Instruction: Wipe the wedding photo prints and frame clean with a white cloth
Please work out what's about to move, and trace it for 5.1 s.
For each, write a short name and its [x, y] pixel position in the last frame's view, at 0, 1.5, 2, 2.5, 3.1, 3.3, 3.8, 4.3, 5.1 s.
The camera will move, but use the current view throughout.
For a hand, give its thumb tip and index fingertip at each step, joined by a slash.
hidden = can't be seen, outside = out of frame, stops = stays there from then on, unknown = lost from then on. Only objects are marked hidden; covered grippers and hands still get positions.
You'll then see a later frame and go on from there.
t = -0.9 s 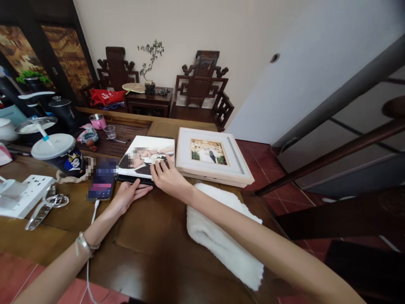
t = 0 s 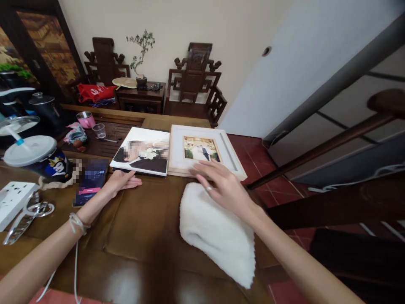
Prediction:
light wooden frame with golden wedding photo: [202, 150] [225, 139] [170, 166] [129, 248] [124, 245] [124, 246] [131, 252] [182, 235] [177, 228]
white cloth: [216, 231] [216, 231] [216, 231] [220, 234] [225, 238] [224, 239] [231, 232] [275, 243] [237, 233]
left hand: [139, 171]/[139, 177] [184, 138]/[173, 139] unknown
right hand: [198, 177]/[190, 168] [266, 153]/[262, 158] [256, 216]/[249, 214] unknown

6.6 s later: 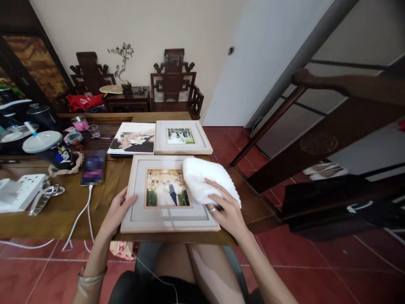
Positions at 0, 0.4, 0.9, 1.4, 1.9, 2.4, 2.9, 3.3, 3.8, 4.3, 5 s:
white cloth: [209, 181] [210, 183] [201, 159] [209, 212] [184, 210] [151, 160] [184, 159] [211, 191] [202, 171] [212, 210] [200, 190]
left hand: [139, 194]/[136, 185] [134, 197]/[131, 178] [136, 196]/[141, 181] [136, 196]/[146, 184] [135, 197]/[146, 186] [134, 200]/[149, 190] [133, 200]/[148, 190] [135, 198]/[146, 188] [140, 197]/[145, 185] stops
right hand: [211, 201]/[203, 201] [210, 201]/[201, 192] [206, 176]/[187, 165] [219, 238]/[186, 225] [188, 234]/[167, 228] [151, 174]/[139, 170] [180, 172]/[172, 169] [216, 210]/[195, 205] [198, 186]/[185, 178] [219, 237]/[194, 230] [199, 211]/[180, 204]

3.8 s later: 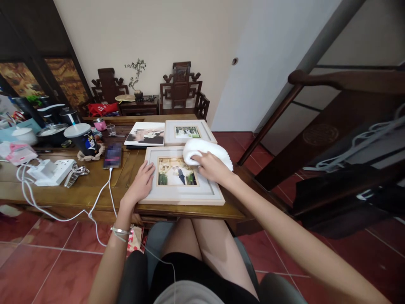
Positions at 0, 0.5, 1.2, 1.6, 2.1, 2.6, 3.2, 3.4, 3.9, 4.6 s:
white cloth: [207, 154] [215, 182] [205, 168] [200, 167] [199, 167] [194, 159] [189, 188] [186, 168] [176, 172] [181, 181]
left hand: [152, 176]/[157, 168] [151, 173]/[157, 164] [148, 176]/[157, 166] [153, 174]/[156, 164] [148, 175]/[157, 165] [153, 174]/[158, 165] [153, 173]/[159, 164] [154, 173]/[159, 165] [155, 168]/[155, 158] [150, 173]/[158, 165]
right hand: [203, 167]/[192, 162] [221, 202]/[200, 199] [204, 184]/[188, 182] [199, 182]/[182, 173] [196, 181]/[180, 178] [187, 174]/[173, 167] [192, 208]/[170, 208] [182, 185]/[166, 178] [174, 188]/[157, 187] [183, 202]/[165, 200]

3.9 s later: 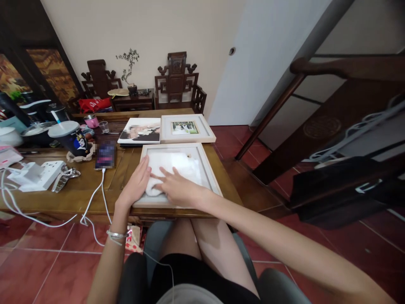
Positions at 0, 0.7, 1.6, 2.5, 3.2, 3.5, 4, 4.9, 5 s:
white cloth: [174, 171] [179, 182] [227, 181] [240, 183] [168, 143] [206, 142] [232, 186] [208, 183] [203, 186]
left hand: [151, 168]/[150, 157] [146, 174]/[154, 164] [148, 172]/[154, 166] [147, 175]/[154, 165] stops
right hand: [172, 190]/[154, 188] [182, 205]/[162, 203] [225, 205]/[206, 207] [240, 204]/[218, 207] [166, 160]/[158, 159] [206, 152]/[194, 159] [242, 203]/[219, 212] [211, 202]/[191, 202] [211, 206]/[187, 205]

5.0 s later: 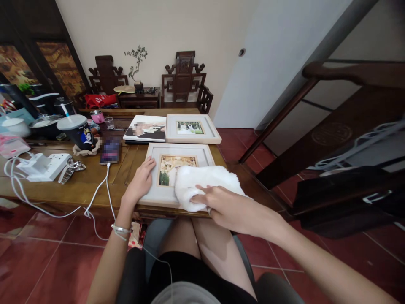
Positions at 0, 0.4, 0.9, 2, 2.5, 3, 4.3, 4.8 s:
white cloth: [208, 186] [198, 150] [202, 189] [190, 188] [180, 144] [194, 181] [186, 153] [173, 156]
left hand: [149, 171]/[158, 162] [150, 173]/[159, 163] [150, 172]/[159, 162] [151, 171]/[158, 161] [153, 167]/[157, 157] [155, 166]/[156, 159] [154, 168]/[157, 157] [154, 162]/[151, 148]
right hand: [214, 206]/[190, 203] [192, 166]/[180, 159] [204, 207]/[183, 204] [195, 208]/[173, 207] [178, 163]/[163, 156] [193, 202]/[176, 200] [186, 173]/[169, 166] [164, 175]/[151, 170]

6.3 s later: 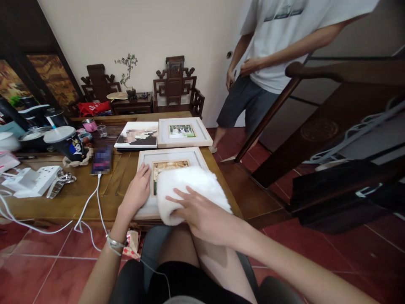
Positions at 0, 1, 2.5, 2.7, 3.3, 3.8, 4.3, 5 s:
white cloth: [191, 192] [162, 151] [201, 149] [211, 166] [175, 190] [214, 177] [169, 152] [222, 180]
right hand: [192, 219]/[171, 219] [161, 164]/[154, 166] [196, 162]/[187, 157] [208, 182]/[194, 180] [170, 215]/[158, 215] [233, 193]/[208, 192] [169, 166]/[164, 166] [226, 195]/[207, 199]

